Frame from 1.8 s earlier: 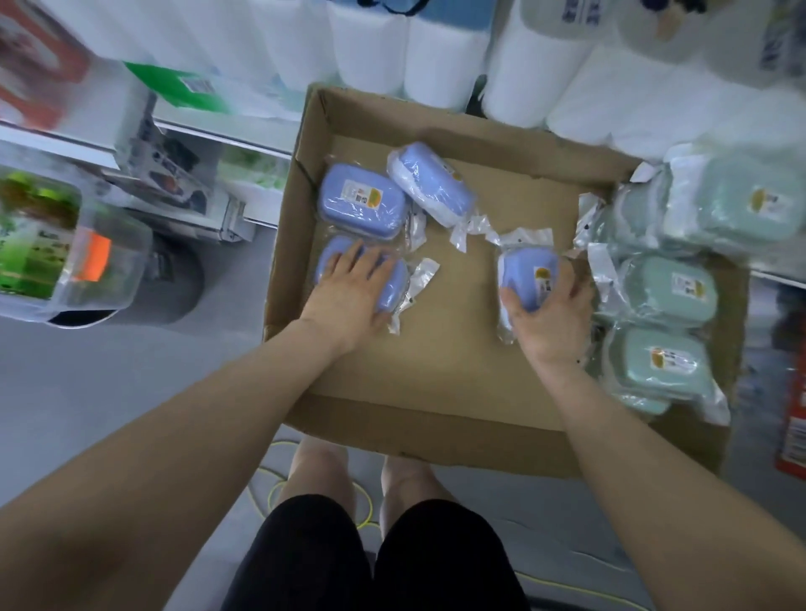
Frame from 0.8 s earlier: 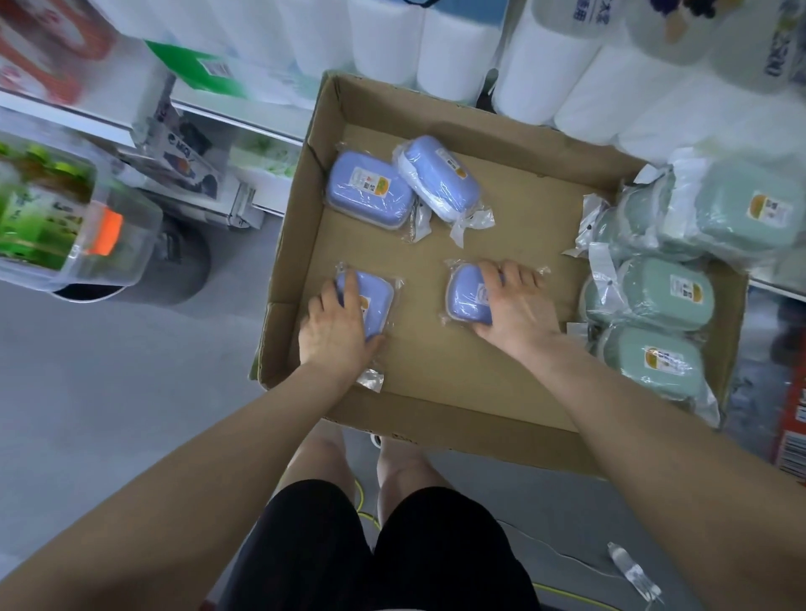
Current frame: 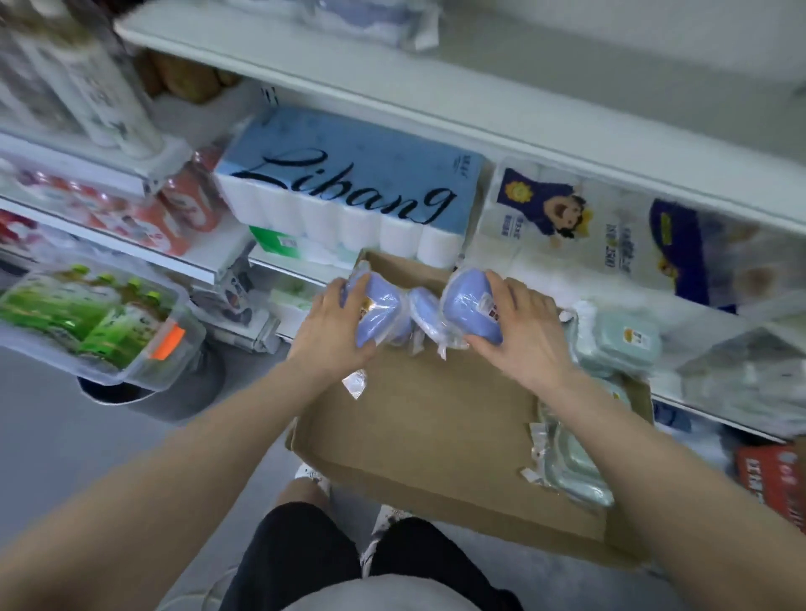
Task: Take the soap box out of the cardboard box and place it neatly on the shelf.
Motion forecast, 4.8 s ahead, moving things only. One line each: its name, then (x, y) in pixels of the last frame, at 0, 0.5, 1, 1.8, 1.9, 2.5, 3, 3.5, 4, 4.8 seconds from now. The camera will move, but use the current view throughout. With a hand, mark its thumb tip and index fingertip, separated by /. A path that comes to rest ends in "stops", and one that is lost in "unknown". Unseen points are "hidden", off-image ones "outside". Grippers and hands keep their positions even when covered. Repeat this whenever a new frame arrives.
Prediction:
purple wrapped soap box: (371, 309) (241, 71) outside outside outside outside stops
purple wrapped soap box: (480, 306) (426, 74) outside outside outside outside stops
purple wrapped soap box: (399, 330) (399, 330) (399, 330) (399, 330) (399, 330) (399, 330) (399, 330) (385, 318) (385, 352) (376, 387)
purple wrapped soap box: (429, 315) (429, 315) (429, 315) (429, 315) (429, 315) (429, 315) (429, 315) (426, 310) (465, 352) (461, 379)
left hand: (371, 341)/(363, 276) (246, 124)/(221, 36) outside outside outside outside (368, 289)/(382, 260) (363, 334)/(378, 304) (363, 345)/(388, 327) (396, 413)/(366, 359)
right hand: (469, 332)/(496, 277) (414, 121)/(445, 16) outside outside outside outside (467, 329)/(466, 300) (433, 314)/(445, 290) (458, 372)/(481, 334) (448, 397)/(476, 355)

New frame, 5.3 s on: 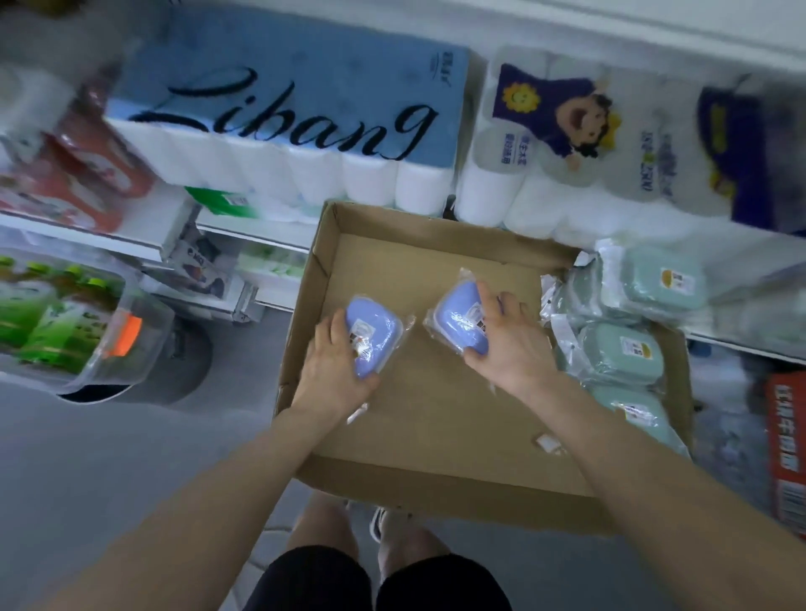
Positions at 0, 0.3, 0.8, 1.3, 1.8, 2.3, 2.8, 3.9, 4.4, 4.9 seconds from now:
purple wrapped soap box: (368, 335) (291, 214) outside outside outside outside outside stops
purple wrapped soap box: (470, 317) (459, 186) outside outside outside outside stops
green wrapped soap box: (662, 278) (662, 278) (662, 278) (662, 278) (662, 278) (662, 278) (662, 278) (662, 278) (662, 278) (613, 279)
left hand: (371, 373)/(339, 312) (303, 263)/(242, 175) outside unknown
right hand: (466, 347)/(482, 281) (469, 239)/(473, 131) outside unknown

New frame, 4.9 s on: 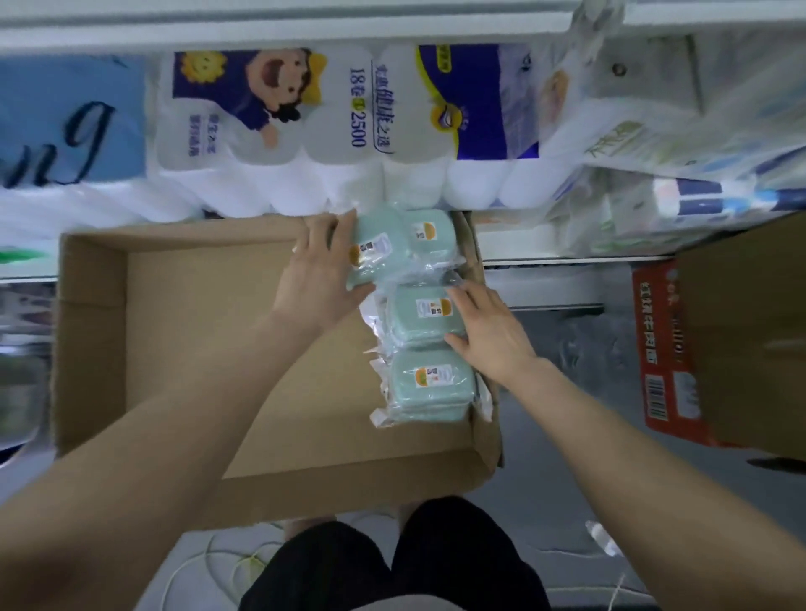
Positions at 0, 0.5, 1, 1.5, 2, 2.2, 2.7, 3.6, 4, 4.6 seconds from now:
green wrapped soap box: (371, 249) (252, 349) (176, 372) (181, 370) (128, 365) (27, 338) outside outside outside outside
green wrapped soap box: (426, 312) (396, 317) (292, 325) (283, 333) (264, 311) (189, 268) outside outside outside outside
left hand: (370, 288)/(348, 216) (254, 384)/(216, 335) (178, 405)/(145, 354) (187, 398)/(149, 348) (137, 409)/(74, 354) (45, 395)/outside unknown
right hand: (448, 336)/(452, 289) (384, 354)/(383, 289) (263, 325)/(301, 283) (296, 345)/(238, 329) (247, 362)/(235, 283) (145, 350)/(115, 219) unknown

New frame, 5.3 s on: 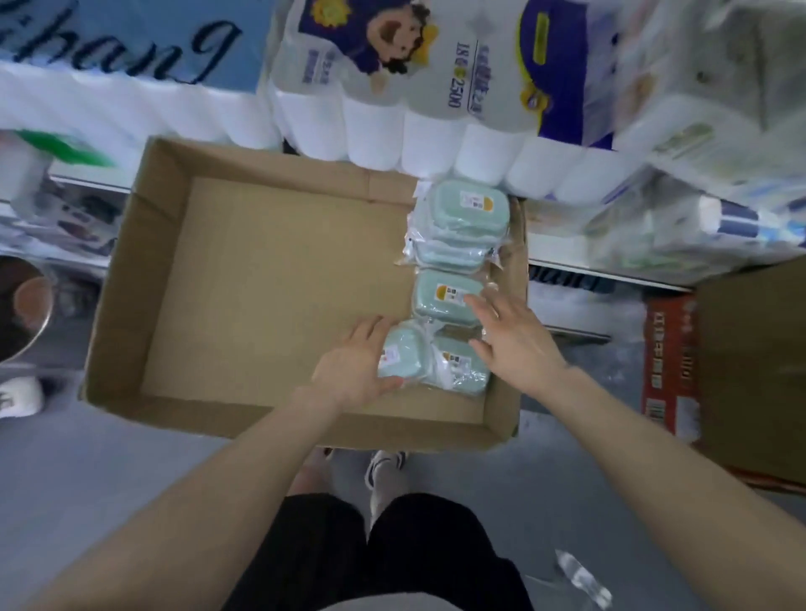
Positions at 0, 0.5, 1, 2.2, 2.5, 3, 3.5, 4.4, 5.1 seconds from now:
green wrapped soap box: (397, 353) (344, 330) (306, 314) (209, 231) outside outside outside outside outside
green wrapped soap box: (448, 297) (444, 297) (380, 288) (350, 183) outside outside outside outside outside
left hand: (404, 379)/(389, 314) (343, 355)/(322, 304) (299, 329)/(273, 289) (233, 276)/(171, 204) (91, 50)/outside outside outside outside outside
right hand: (475, 341)/(470, 294) (447, 321)/(445, 266) (380, 314)/(385, 262) (355, 237)/(359, 132) (328, 42)/outside outside outside outside outside

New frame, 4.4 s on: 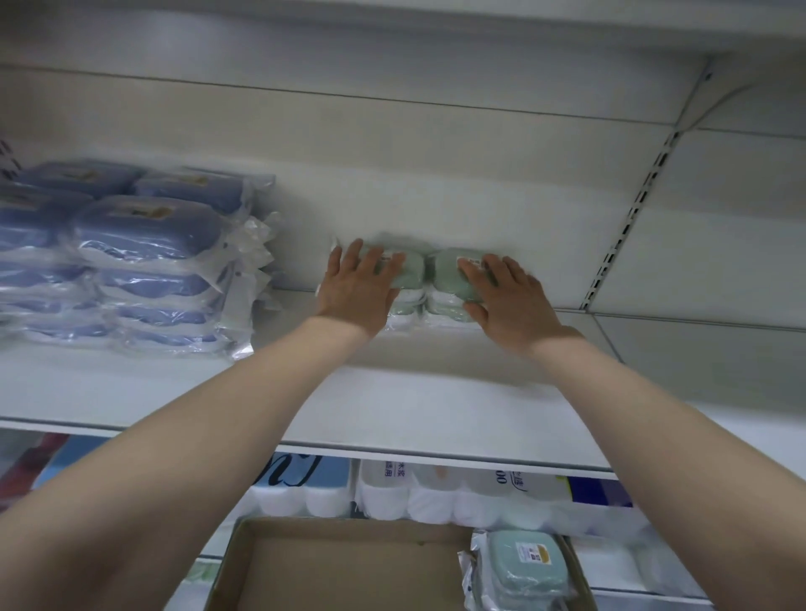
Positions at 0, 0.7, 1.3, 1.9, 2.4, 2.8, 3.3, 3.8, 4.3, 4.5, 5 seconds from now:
green wrapped soap box: (465, 272) (475, 286) stops
green wrapped soap box: outside outside outside outside outside outside outside outside (398, 387) (399, 303) (400, 250)
green wrapped soap box: (526, 561) (526, 561) (526, 561) (525, 575) outside outside outside outside (573, 420) (536, 313) (484, 247)
left hand: (394, 283)/(396, 246) (475, 506)/(482, 472) outside outside outside outside outside outside/(366, 578) (390, 430)/(385, 328) (390, 341)/(387, 258) (390, 268)/(394, 224)
right hand: (470, 301)/(466, 260) (621, 509)/(613, 451) outside/(546, 607) outside/(519, 537) outside outside outside outside/(576, 593) (554, 451)/(577, 362) (526, 347)/(544, 281) (478, 273)/(483, 244)

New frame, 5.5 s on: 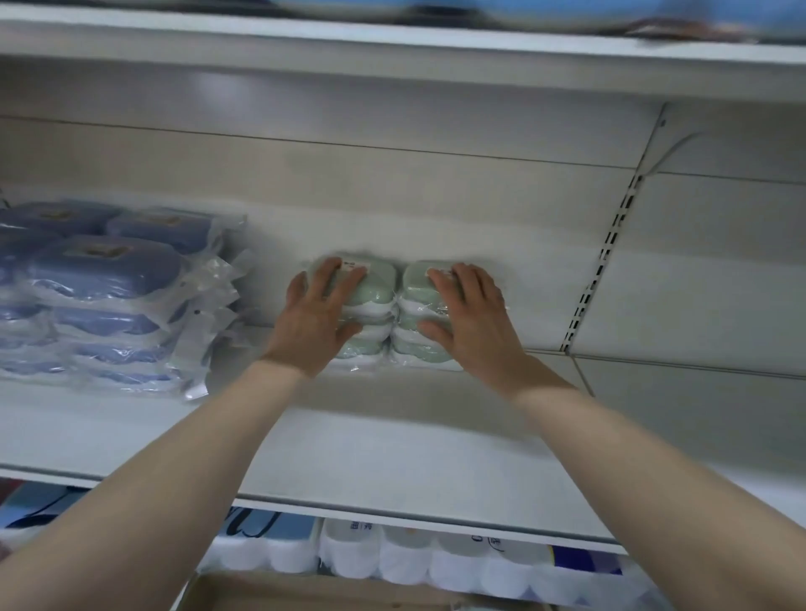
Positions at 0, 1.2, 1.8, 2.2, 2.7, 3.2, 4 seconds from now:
green wrapped soap box: (358, 285) (334, 326) hidden hidden hidden hidden hidden
green wrapped soap box: (437, 285) (440, 332) hidden hidden hidden hidden hidden
left hand: (356, 327)/(358, 273) (380, 540)/(394, 484) outside outside outside outside outside
right hand: (425, 321)/(439, 281) (524, 558)/(530, 494) outside outside outside outside outside

